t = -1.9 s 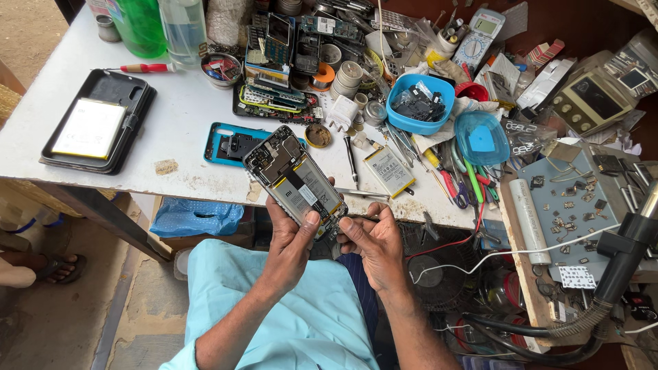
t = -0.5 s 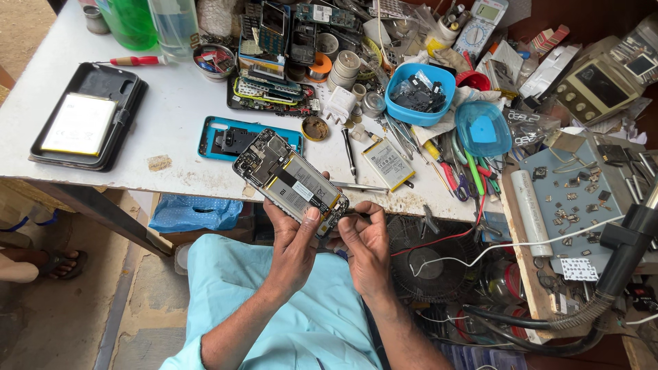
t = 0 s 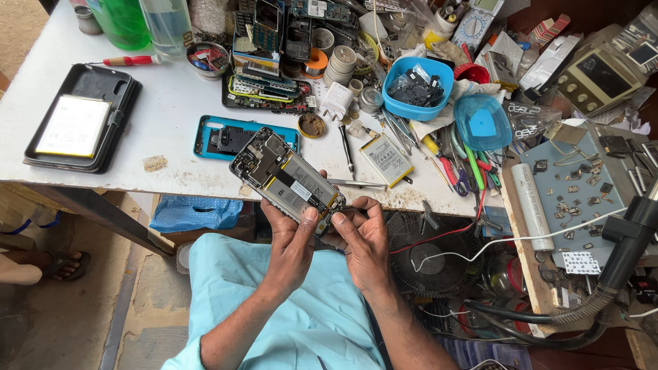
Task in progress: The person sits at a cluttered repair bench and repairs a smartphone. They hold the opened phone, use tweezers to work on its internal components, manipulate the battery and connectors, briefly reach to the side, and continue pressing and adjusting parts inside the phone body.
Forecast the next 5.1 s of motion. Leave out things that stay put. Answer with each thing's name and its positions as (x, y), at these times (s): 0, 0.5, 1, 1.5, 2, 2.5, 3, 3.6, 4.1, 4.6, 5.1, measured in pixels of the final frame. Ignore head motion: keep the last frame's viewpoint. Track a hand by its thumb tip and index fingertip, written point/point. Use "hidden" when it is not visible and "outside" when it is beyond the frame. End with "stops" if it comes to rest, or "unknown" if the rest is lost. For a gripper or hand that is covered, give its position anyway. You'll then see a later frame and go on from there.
opened smartphone: (287, 182) (286, 183) (288, 186) (289, 181) (287, 176) (295, 177) (296, 177) (296, 177) (298, 173) (300, 175) (304, 178)
left hand: (312, 211)/(285, 181) (310, 213)/(283, 180) (314, 218)/(288, 185) (330, 227)/(289, 183) (320, 225)/(285, 173) (325, 224)/(287, 176) (326, 224)/(283, 175) (326, 225)/(279, 173) (328, 223)/(284, 167) (329, 223)/(285, 171) (327, 227)/(283, 174)

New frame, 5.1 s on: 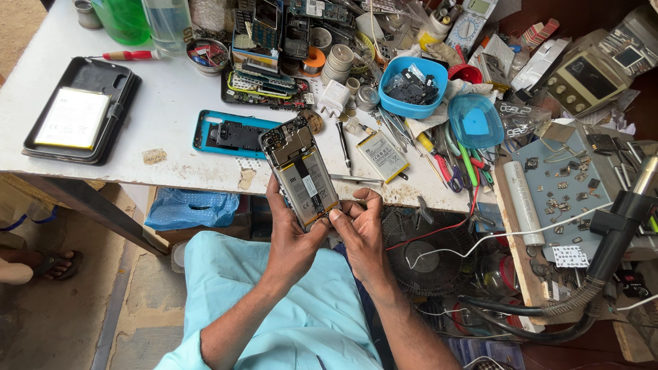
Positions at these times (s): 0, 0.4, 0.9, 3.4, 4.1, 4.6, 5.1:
opened smartphone: (300, 174) (300, 170) (300, 175) hidden hidden (246, 337) (313, 302)
white charging cable: hidden hidden hidden (480, 368) (425, 354) outside (448, 343)
right hand: (337, 213)/(352, 192) (349, 213)/(359, 191) (342, 214)/(358, 188) outside (404, 361)/(416, 350) (419, 349)/(419, 337) (441, 360)/(449, 343)

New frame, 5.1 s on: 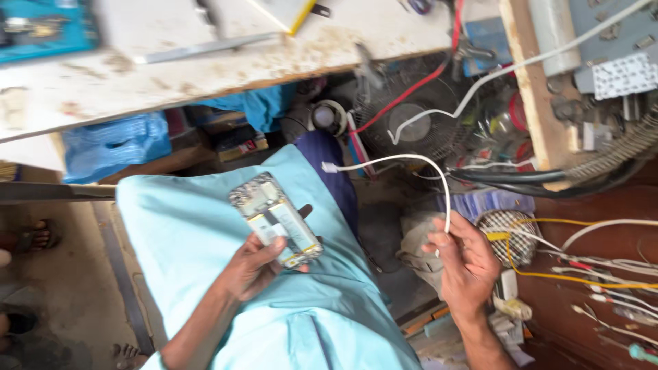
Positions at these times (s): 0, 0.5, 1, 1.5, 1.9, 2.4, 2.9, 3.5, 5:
opened smartphone: (276, 220) (291, 213) (293, 222) (247, 196) (256, 197) (252, 198) (248, 198) (250, 199) (291, 198)
white charging cable: (447, 218) (400, 286) (415, 247) (406, 231) (404, 224) (411, 258) (420, 267) (422, 260) (431, 255)
left hand: (282, 238)/(298, 210) (294, 230)/(310, 211) (297, 236)/(314, 215) (274, 228)/(267, 189) (277, 219)/(270, 185) (278, 218)/(270, 184) (284, 221)/(273, 186) (292, 230)/(280, 201) (346, 243)/(314, 187)
right hand: (441, 238)/(449, 217) (395, 290)/(390, 265) (321, 203)/(320, 185) (319, 228)/(317, 207) (295, 240)/(301, 224) (298, 227)/(298, 222) (304, 226)/(300, 229) (309, 230)/(306, 235) (348, 205)/(330, 206)

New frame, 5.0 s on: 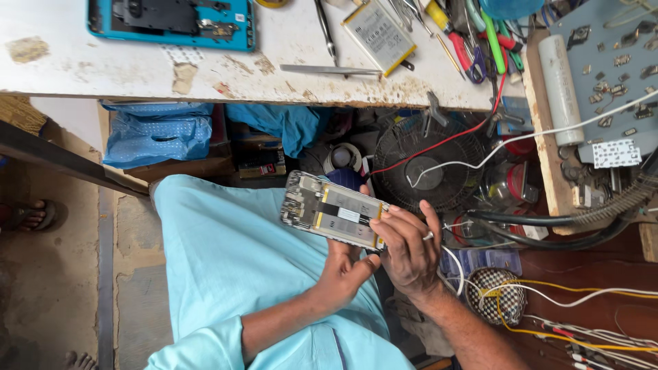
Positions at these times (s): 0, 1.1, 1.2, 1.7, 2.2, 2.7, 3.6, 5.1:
opened smartphone: (335, 212) (370, 246) (370, 248) (361, 245) (365, 239) (365, 241) (330, 229) (316, 240)
white charging cable: (460, 277) (509, 282) (502, 284) (481, 285) (488, 286) (486, 286) (458, 285) (433, 271)
left hand: (375, 261)/(354, 207) (336, 240)/(346, 225) (335, 243)/(347, 228) (327, 237)/(335, 229) (326, 233)/(337, 225) (320, 234)/(340, 227) (316, 226)/(320, 218) (306, 235)/(303, 230)
right hand: (385, 226)/(375, 221) (406, 248)/(414, 249) (406, 250)/(414, 250) (391, 244)/(399, 246) (397, 239)/(402, 241) (396, 239)/(401, 242) (346, 254)/(350, 244) (334, 260)/(337, 245)

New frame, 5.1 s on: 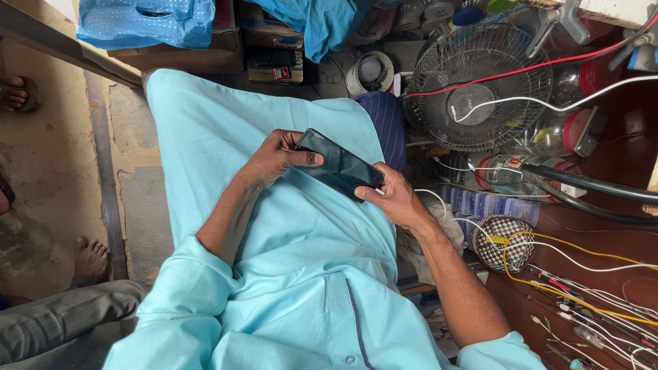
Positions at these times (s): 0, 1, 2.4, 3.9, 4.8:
opened smartphone: (338, 166) (338, 166) (338, 168) (339, 168) (369, 197)
white charging cable: (465, 220) (466, 220) (464, 222) (473, 227) (503, 235)
left hand: (329, 160)/(325, 153) (329, 161)/(328, 151) (330, 163)/(331, 152) (333, 159)/(328, 152) (318, 192)/(338, 188)
right hand: (356, 191)/(359, 174) (357, 194)/(359, 175) (357, 197)/(356, 179) (358, 196)/(357, 183) (399, 197)/(404, 196)

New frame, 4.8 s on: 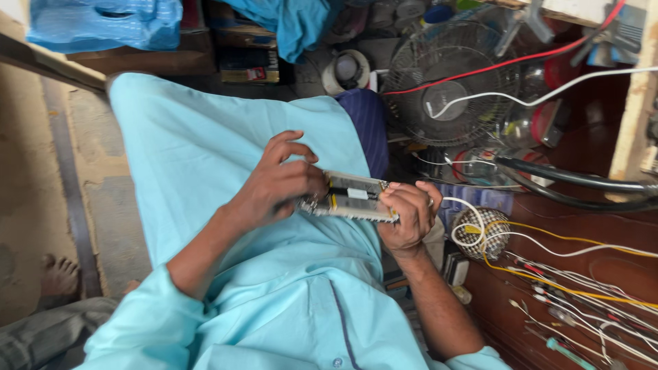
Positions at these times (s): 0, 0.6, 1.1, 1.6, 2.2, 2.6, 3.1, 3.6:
right hand: (379, 195)/(384, 195) (378, 195)/(400, 184) (372, 197)/(383, 197) (370, 193)/(377, 194) (367, 209)/(380, 199) (370, 205)/(380, 197) (372, 205)/(376, 199) (372, 193)/(375, 195)

